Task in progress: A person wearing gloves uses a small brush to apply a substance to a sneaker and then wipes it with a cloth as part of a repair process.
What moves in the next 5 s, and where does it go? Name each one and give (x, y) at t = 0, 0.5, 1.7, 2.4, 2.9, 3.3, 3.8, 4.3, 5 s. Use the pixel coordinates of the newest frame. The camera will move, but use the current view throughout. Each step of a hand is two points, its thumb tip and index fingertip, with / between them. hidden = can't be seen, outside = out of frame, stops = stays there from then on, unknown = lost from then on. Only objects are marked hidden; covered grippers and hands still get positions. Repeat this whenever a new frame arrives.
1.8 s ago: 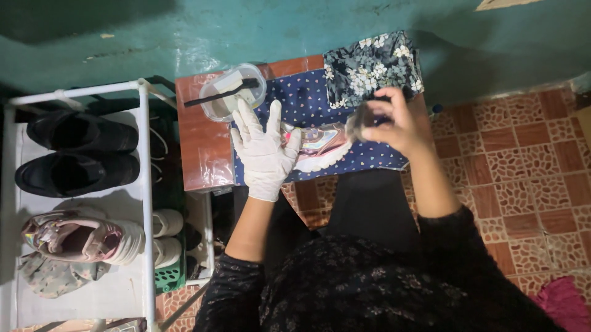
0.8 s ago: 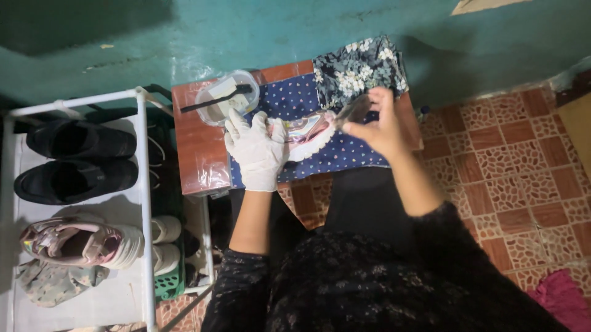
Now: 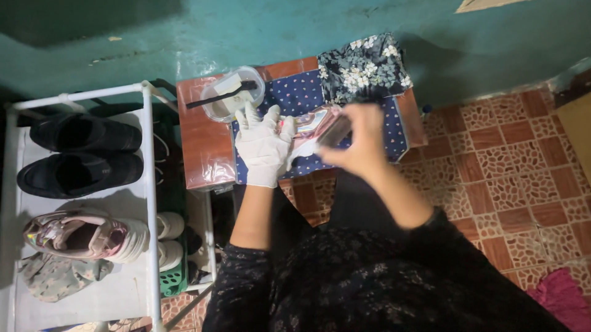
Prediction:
dark block scrubbing brush: (336, 130) (361, 108) (346, 117) (346, 124) (337, 142) (354, 121) (329, 153) (353, 120) (335, 136)
left hand: (290, 121)/(277, 110) (290, 124)/(277, 110) (287, 121)/(273, 114) (291, 124)/(262, 90) (296, 127)/(267, 89) (293, 125)/(264, 89) (294, 124)/(268, 92) stops
right hand: (321, 153)/(342, 111) (343, 123)/(377, 86) (335, 136)/(359, 97) (333, 142)/(359, 104) (319, 160)/(339, 123) (340, 142)/(369, 103) (320, 174)/(333, 137) (338, 142)/(367, 100) (318, 153)/(339, 113)

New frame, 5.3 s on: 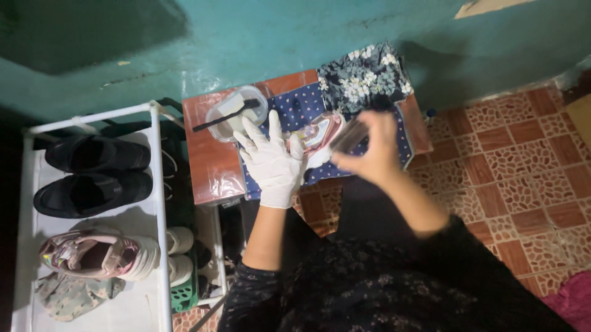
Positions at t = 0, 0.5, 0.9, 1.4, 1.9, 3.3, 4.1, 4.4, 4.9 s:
dark block scrubbing brush: (349, 137) (337, 144) (337, 137) (327, 153) (371, 115) (324, 151) (334, 133) (335, 133) (330, 134)
left hand: (296, 139)/(273, 111) (290, 136)/(268, 116) (290, 136)/(268, 114) (288, 133)/(271, 122) (280, 135)/(270, 125) (290, 134)/(277, 123) stops
right hand: (335, 156)/(361, 116) (325, 159)/(345, 124) (322, 153)/(346, 118) (319, 167)/(334, 133) (353, 135)/(398, 94) (311, 168)/(326, 132) (319, 149)/(344, 112) (318, 147)/(345, 111) (318, 150)/(340, 114)

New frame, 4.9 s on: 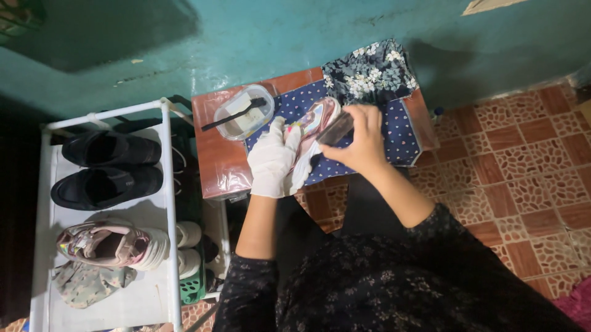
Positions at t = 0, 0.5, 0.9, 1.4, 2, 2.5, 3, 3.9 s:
dark block scrubbing brush: (335, 129) (336, 120) (331, 146) (339, 136) (336, 144) (336, 146) (340, 130) (355, 78)
left hand: (297, 130)/(285, 122) (293, 128)/(272, 112) (292, 130)/(274, 117) (303, 132)/(281, 118) stops
right hand: (324, 145)/(345, 109) (323, 138)/(346, 100) (325, 168)/(327, 133) (331, 156)/(344, 120) (333, 165)/(335, 133) (333, 167)/(337, 133) (326, 152)/(345, 114) (350, 105)/(371, 53)

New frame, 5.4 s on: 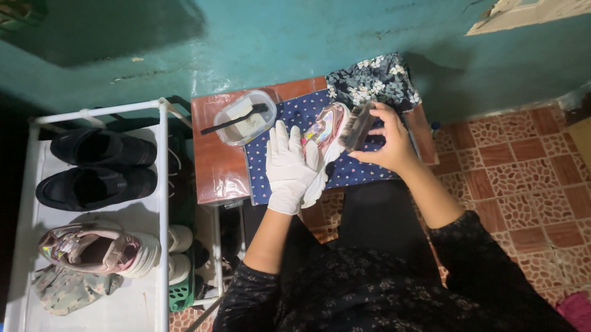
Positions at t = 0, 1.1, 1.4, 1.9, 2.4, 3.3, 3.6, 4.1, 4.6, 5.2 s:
dark block scrubbing brush: (358, 127) (355, 107) (357, 119) (357, 118) (353, 141) (352, 146) (354, 141) (345, 156) (338, 158) (335, 158)
right hand: (349, 154)/(371, 113) (354, 133)/(376, 81) (357, 150)/(367, 88) (352, 145)/(367, 91) (345, 168)/(359, 116) (345, 166)/(360, 122) (346, 164)/(363, 118) (338, 177)/(348, 136) (334, 180)/(343, 138) (327, 181)/(344, 141)

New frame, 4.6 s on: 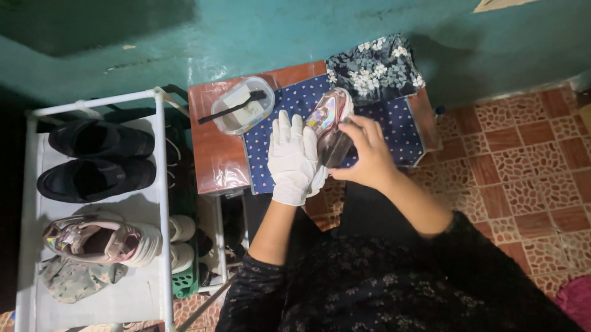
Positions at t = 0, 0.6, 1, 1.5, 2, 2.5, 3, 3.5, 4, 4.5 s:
dark block scrubbing brush: (337, 147) (334, 146) (343, 136) (349, 128) (334, 145) (331, 149) (360, 123) (350, 127) (349, 134) (366, 114)
left hand: (313, 134)/(300, 117) (305, 134)/(296, 115) (305, 136)/(294, 117) (303, 142)/(296, 118) (302, 136)/(294, 116) (301, 136)/(294, 116) (301, 136)/(295, 117) (308, 137)/(297, 117) (322, 142)/(304, 119) (325, 143)/(308, 117)
right hand: (333, 169)/(341, 125) (326, 170)/(342, 128) (330, 157)/(356, 116) (335, 150)/(363, 109) (325, 167)/(344, 125) (323, 171)/(340, 130) (340, 147)/(381, 107) (336, 147)/(362, 109) (340, 158)/(359, 114) (353, 139)/(376, 89)

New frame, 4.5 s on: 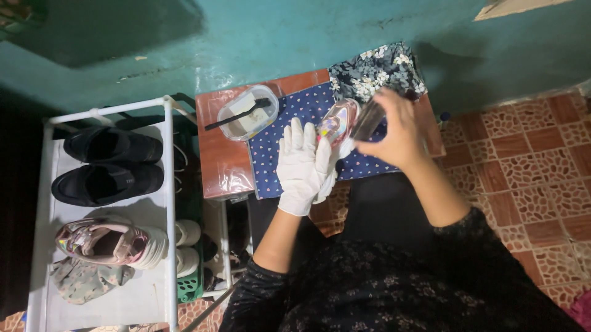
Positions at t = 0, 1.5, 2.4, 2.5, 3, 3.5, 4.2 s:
dark block scrubbing brush: (368, 120) (361, 129) (356, 118) (362, 113) (362, 113) (354, 125) (360, 100)
left hand: (328, 149)/(311, 124) (330, 151)/(311, 124) (340, 154)/(323, 126) (332, 148)/(321, 127) (327, 157)/(321, 129) (333, 148)/(320, 127) (329, 148)/(315, 125)
right hand: (355, 145)/(376, 96) (353, 159)/(358, 103) (341, 141)/(370, 89) (344, 134)/(377, 86) (346, 134)/(376, 88) (340, 152)/(365, 101) (342, 115)/(373, 70)

